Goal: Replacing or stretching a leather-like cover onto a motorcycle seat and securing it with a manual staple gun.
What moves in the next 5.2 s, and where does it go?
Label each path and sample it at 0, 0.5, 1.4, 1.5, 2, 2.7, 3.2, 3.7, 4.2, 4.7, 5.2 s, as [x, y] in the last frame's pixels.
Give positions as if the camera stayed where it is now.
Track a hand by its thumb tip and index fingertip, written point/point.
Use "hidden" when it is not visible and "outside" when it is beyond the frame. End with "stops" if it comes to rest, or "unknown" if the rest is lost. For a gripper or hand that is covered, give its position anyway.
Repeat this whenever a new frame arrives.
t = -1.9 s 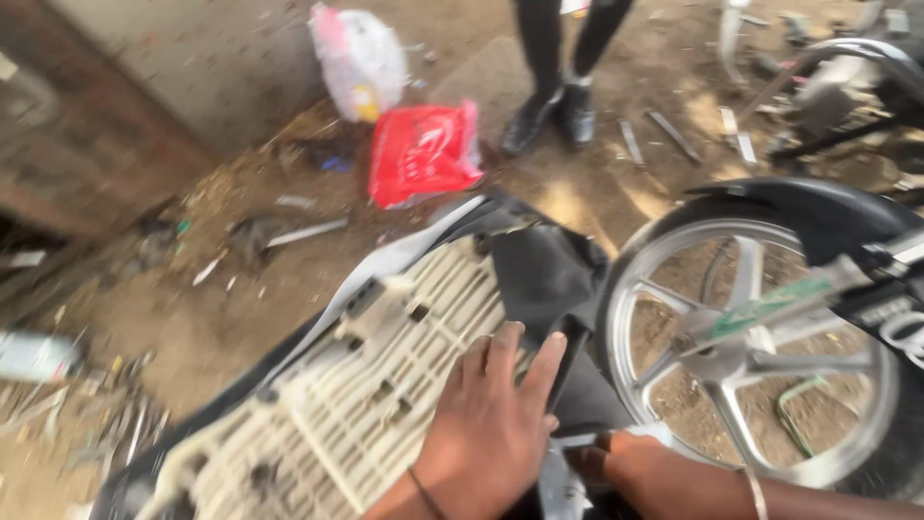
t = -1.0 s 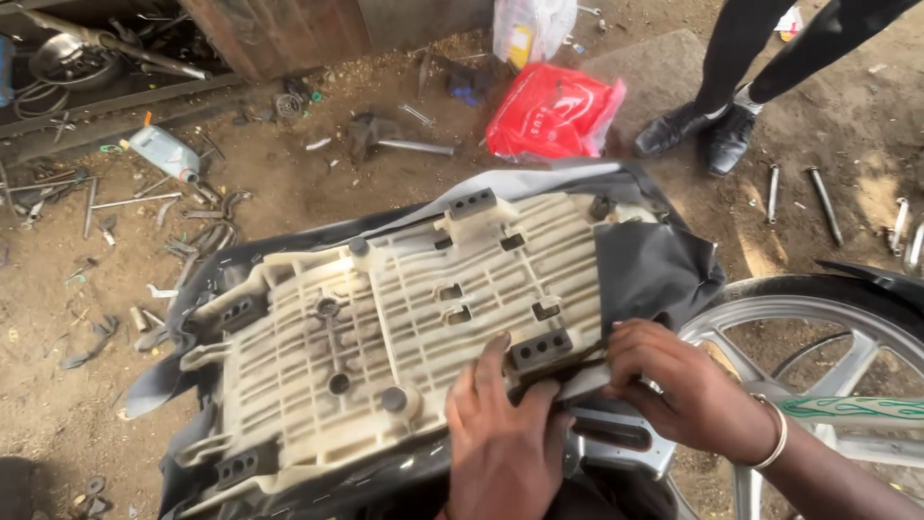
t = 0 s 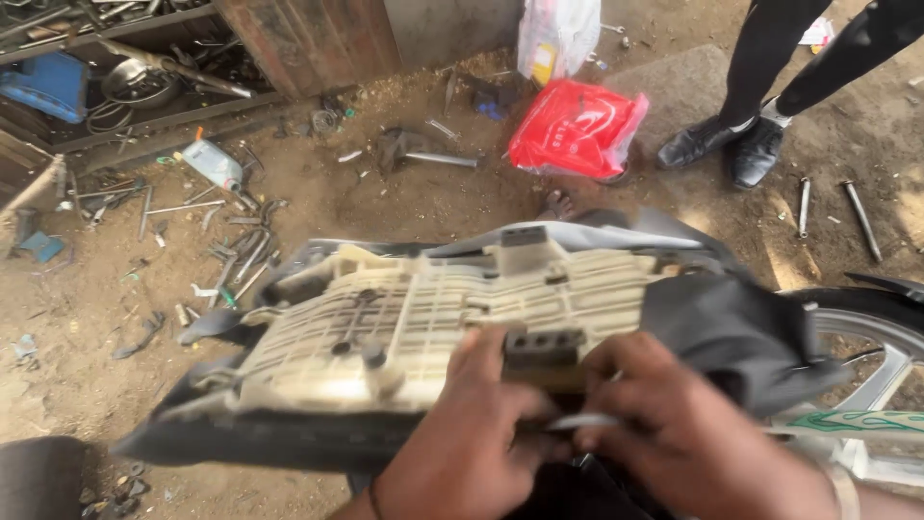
motorcycle seat with black cover: [455, 347] [418, 318] [430, 298] [424, 294] [420, 317] [430, 294] [426, 292] [433, 310] [439, 287] [451, 278] [439, 293]
left hand: [537, 450]/[547, 412] [570, 265]/[551, 248] [596, 258]/[569, 249] [589, 251]/[560, 243] [584, 262]/[555, 277] [579, 248]/[545, 233] [571, 247]/[549, 226] [571, 281]/[549, 273] [561, 243]/[535, 224] [561, 232]/[542, 232] [573, 264]/[527, 235]
right hand: [589, 434]/[587, 414] [588, 274]/[575, 250] [593, 237]/[591, 233] [597, 235]/[580, 236] [585, 286]/[566, 274] [587, 244]/[586, 229] [588, 254]/[570, 243] [584, 267]/[586, 252] [595, 246]/[595, 228] [591, 230]/[599, 217] [607, 247]/[608, 234]

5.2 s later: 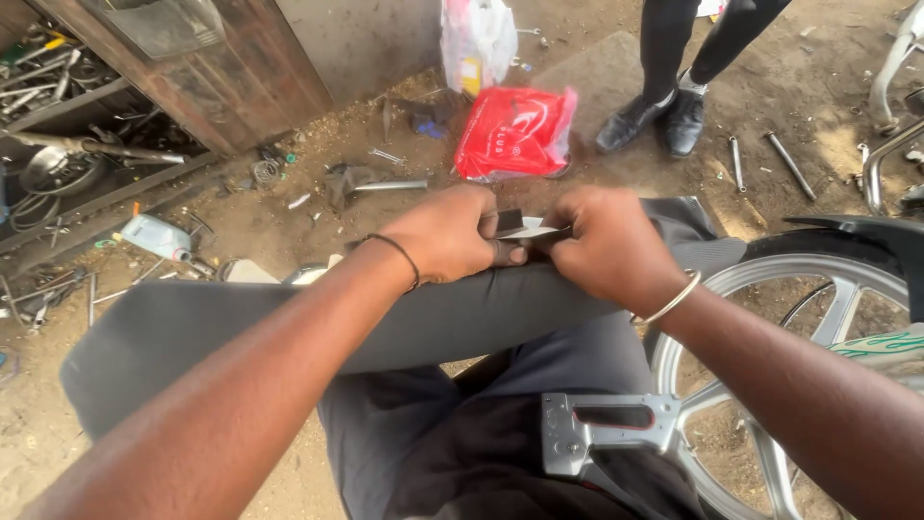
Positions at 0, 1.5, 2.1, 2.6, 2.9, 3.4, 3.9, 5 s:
motorcycle seat with black cover: [397, 318] [433, 326] [442, 343] [431, 335] [446, 314] [458, 300] [444, 318] [437, 330]
silver manual staple gun: [603, 432] [660, 454] [687, 401] [660, 354] [661, 338] [709, 405] [649, 346] [703, 463]
left hand: [521, 263]/[473, 244] [554, 377]/[548, 368] [564, 395]/[560, 391] [559, 386]/[552, 386] [548, 383]/[547, 385] [556, 369]/[551, 364] [573, 367]/[583, 329] [581, 389]/[601, 320]
right hand: [550, 240]/[549, 228] outside/[690, 489] [717, 490]/[661, 403] [665, 387]/[646, 360] [646, 362]/[654, 348] [715, 455]/[686, 403] [654, 394]/[622, 351] outside/[675, 462]

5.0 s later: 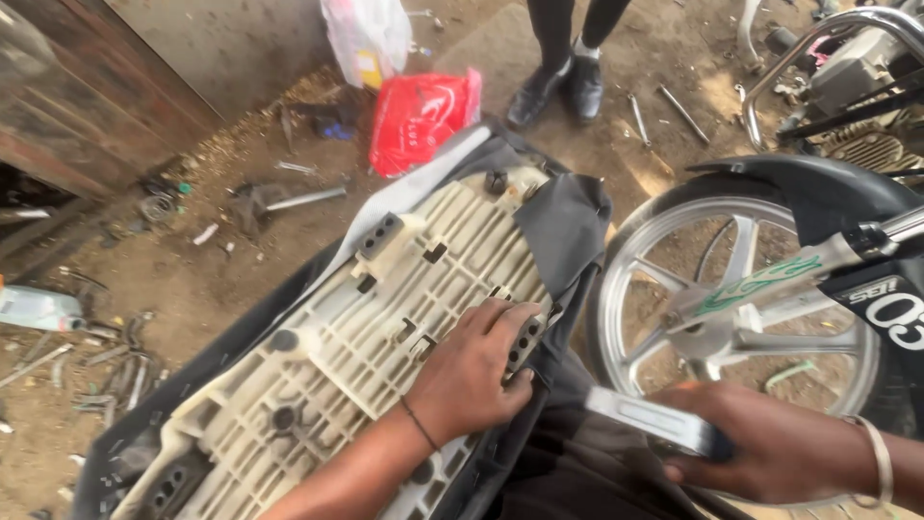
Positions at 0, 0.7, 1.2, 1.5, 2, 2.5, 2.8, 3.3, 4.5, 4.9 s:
motorcycle seat with black cover: [368, 354] [346, 363] [348, 359] [353, 364] [335, 340] [342, 448] [227, 415] [239, 402] [263, 433] [261, 427]
silver manual staple gun: [653, 425] [570, 389] [595, 387] [577, 438] [549, 446] stops
left hand: [529, 376]/[534, 302] [536, 399]/[534, 321] [541, 413]/[515, 313] [520, 446]/[501, 343] [424, 450]/[408, 417] [347, 484]/[307, 422] [440, 367]/[381, 282] [486, 299]/[396, 223] [432, 313]/[396, 248] [433, 321]/[409, 264]
right hand: [663, 476]/[628, 418] [579, 429]/[602, 396] [619, 450]/[625, 395] [596, 504]/[568, 418] [534, 386]/[517, 337] [488, 428]/[458, 289] [439, 272]/[431, 174] [428, 326]/[422, 192] [432, 272]/[432, 241] [442, 383]/[417, 215]

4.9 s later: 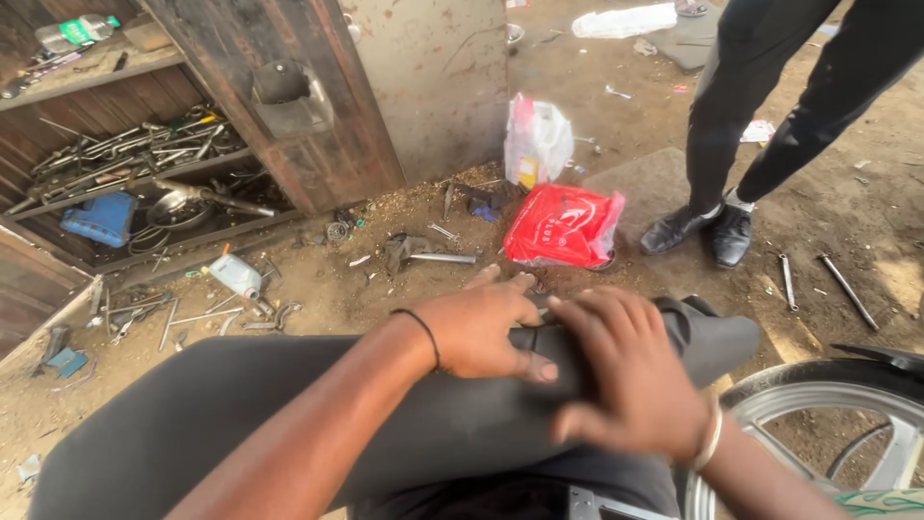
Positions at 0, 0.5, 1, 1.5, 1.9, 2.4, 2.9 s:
motorcycle seat with black cover: [404, 412] [413, 411] [402, 421] [391, 413] [383, 402] [389, 408] [391, 416]
left hand: [548, 384]/[537, 335] [527, 310]/[523, 338] [558, 499]/[542, 435] [607, 404]/[559, 324] [559, 378]/[527, 298] [544, 308]/[537, 300] [544, 365]/[532, 307]
right hand: [547, 432]/[564, 299] [484, 471]/[544, 320] [504, 370]/[550, 337] [567, 286]/[544, 315] [566, 281]/[532, 297] [550, 324]/[543, 299] [564, 386]/[542, 257]

